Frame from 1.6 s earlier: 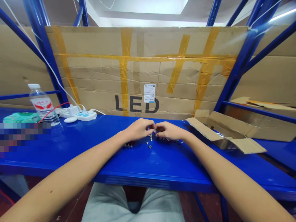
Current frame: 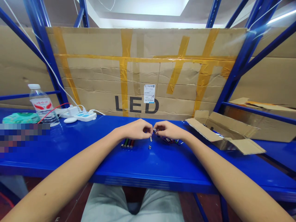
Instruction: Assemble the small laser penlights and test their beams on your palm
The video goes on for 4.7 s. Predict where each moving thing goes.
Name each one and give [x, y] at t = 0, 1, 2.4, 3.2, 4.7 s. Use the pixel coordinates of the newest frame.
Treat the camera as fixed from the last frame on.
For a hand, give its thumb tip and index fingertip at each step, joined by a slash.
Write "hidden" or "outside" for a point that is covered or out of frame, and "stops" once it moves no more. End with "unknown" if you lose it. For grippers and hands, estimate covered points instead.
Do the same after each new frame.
blue-purple laser penlight: [155, 131] [154, 124] [154, 125] [154, 125] [154, 128]
silver penlight end cap: [150, 147] [150, 123] [152, 125] [151, 125] hidden
left hand: [149, 136]/[151, 137] [150, 125]/[151, 125] [151, 126]/[151, 127] [151, 127]/[151, 128] [153, 130]/[154, 131]
right hand: [157, 134]/[154, 133] [154, 128]/[151, 125] [154, 127]/[154, 127] [154, 127]/[153, 129] [154, 130]/[157, 131]

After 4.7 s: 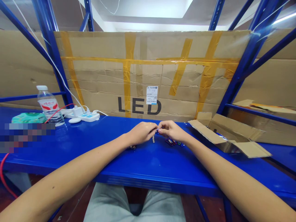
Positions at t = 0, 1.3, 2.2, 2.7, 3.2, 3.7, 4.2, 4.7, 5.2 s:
blue-purple laser penlight: [157, 129] [160, 129] [154, 125] [155, 126] [150, 119] [153, 125] [155, 124] stops
left hand: [156, 131]/[157, 132] [161, 140]/[161, 123] [158, 136]/[155, 119] [159, 136]/[156, 121] [156, 127]/[153, 114] [155, 126]/[157, 122] [157, 124]/[157, 120] [156, 123]/[157, 119] [156, 121]/[154, 120]
right hand: [156, 131]/[160, 132] [156, 122]/[156, 126] [163, 132]/[166, 135] [167, 143]/[168, 144] [162, 124]/[162, 124] [161, 123]/[159, 118] [160, 122]/[155, 119] stops

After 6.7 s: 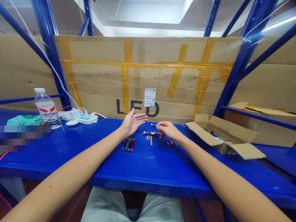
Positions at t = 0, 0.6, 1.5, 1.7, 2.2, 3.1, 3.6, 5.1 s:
blue-purple laser penlight: [154, 126] [155, 124] [156, 124] [157, 124] [157, 124] [161, 122] [160, 124] [158, 125]
right hand: [156, 128]/[158, 130] [157, 126]/[154, 127] [159, 124]/[154, 125] [160, 124]/[154, 125] [160, 124]/[154, 125] [162, 122]/[158, 124] [161, 123]/[159, 126] [159, 125]/[156, 128]

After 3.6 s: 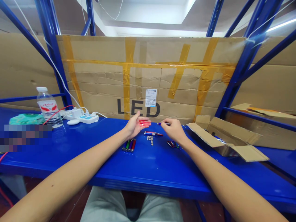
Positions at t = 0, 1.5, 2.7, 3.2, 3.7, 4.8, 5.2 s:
blue-purple laser penlight: [161, 124] [159, 125] [153, 125] [153, 127] [152, 130] [151, 132] [150, 132]
left hand: [139, 111]/[149, 119] [139, 111]/[149, 118] [147, 126]/[150, 125] [148, 125]/[151, 125] [148, 129]/[150, 129] [146, 129]/[148, 130] [145, 129]/[147, 130]
right hand: [163, 123]/[160, 126] [160, 125]/[157, 128] [161, 128]/[157, 127] [160, 126]/[159, 128] [159, 129]/[159, 131] [159, 131]/[156, 132] [159, 131]/[156, 132]

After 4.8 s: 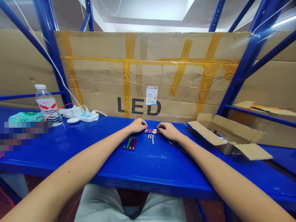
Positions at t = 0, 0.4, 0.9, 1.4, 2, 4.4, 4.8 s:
red laser penlight: [135, 143] [135, 143] [135, 143] [134, 144] [139, 143] [163, 128] [162, 129]
left hand: [147, 127]/[148, 128] [146, 127]/[148, 129] [136, 134]/[137, 135] [136, 137]/[137, 138] [138, 140]/[139, 140] [155, 94]/[157, 92] [153, 133]/[151, 136]
right hand: [160, 129]/[157, 130] [160, 129]/[156, 130] [150, 135]/[143, 136] [143, 145]/[134, 145] [139, 155]/[141, 156] [163, 129]/[158, 125] [163, 131]/[158, 128]

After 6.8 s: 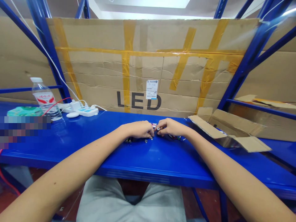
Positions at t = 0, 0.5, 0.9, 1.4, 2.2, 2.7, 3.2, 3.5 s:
red laser penlight: [160, 128] [159, 126] [160, 126] [160, 126] [159, 127] [159, 125] [158, 120] [158, 119]
silver penlight end cap: [146, 141] [146, 141] [146, 141] [146, 141] [146, 141] [154, 124] [154, 120] [154, 118]
left hand: [150, 136]/[153, 139] [155, 126]/[157, 127] [153, 132]/[154, 133] [151, 134]/[151, 135] [146, 141]/[147, 140] [154, 124]/[156, 125] [155, 120]/[154, 122] [155, 119]/[154, 121]
right hand: [161, 134]/[157, 134] [158, 133]/[156, 133] [159, 133]/[156, 132] [159, 133]/[156, 132] [159, 133]/[156, 133] [157, 130]/[155, 132] [156, 123]/[157, 120] [158, 120]/[157, 121]

